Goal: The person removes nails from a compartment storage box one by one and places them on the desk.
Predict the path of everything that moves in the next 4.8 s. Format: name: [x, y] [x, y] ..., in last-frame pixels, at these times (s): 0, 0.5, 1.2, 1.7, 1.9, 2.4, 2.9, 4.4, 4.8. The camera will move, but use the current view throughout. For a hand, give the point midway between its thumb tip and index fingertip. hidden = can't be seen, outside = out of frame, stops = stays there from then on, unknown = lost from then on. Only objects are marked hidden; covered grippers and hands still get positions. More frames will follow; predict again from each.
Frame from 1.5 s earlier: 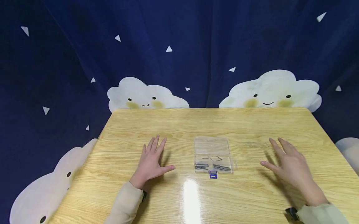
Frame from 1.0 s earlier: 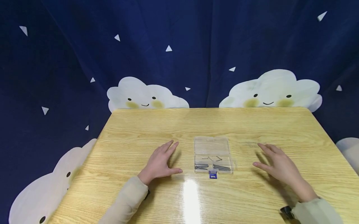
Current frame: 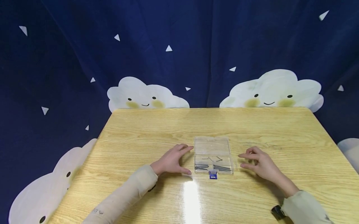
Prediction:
right hand: [242, 161] [236, 163] [230, 165] [225, 166] [223, 167] [220, 167] stops

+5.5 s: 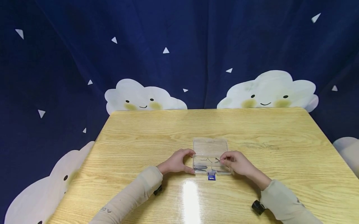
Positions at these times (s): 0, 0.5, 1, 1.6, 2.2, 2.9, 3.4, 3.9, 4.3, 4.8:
long metal nail: [220, 161] [224, 158] [229, 156] [238, 153] [241, 150] [244, 150] [249, 148] [250, 147] [239, 152] [239, 152]
right hand: [222, 162] [225, 159] [229, 156] [238, 151] [241, 147] [243, 145] [249, 145] stops

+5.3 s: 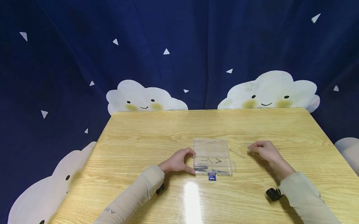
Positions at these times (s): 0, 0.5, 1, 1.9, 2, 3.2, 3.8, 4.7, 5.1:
right hand: [250, 147] [246, 150] [239, 153] [225, 160] [224, 160] [217, 170] stops

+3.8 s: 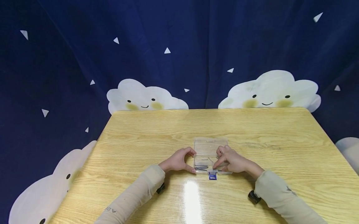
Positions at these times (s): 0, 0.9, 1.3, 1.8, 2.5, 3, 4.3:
right hand: [219, 170] [218, 170] [217, 170] [217, 170] [216, 170] [216, 169] [221, 157]

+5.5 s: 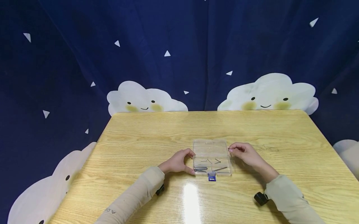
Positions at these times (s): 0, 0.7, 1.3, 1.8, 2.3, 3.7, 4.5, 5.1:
long metal nail: [231, 154] [237, 152] [242, 151] [245, 152] [247, 151] [251, 151] stops
right hand: [230, 150] [236, 147] [242, 144] [244, 143] [246, 144] [249, 145] [251, 144] [252, 143]

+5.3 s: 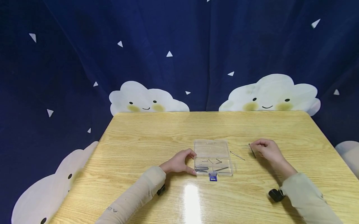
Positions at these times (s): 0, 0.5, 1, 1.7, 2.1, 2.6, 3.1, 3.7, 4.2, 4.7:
right hand: [252, 145] [244, 152] [236, 160] [226, 167] [222, 169] [219, 170] [219, 171] [220, 172] [218, 170] [215, 171]

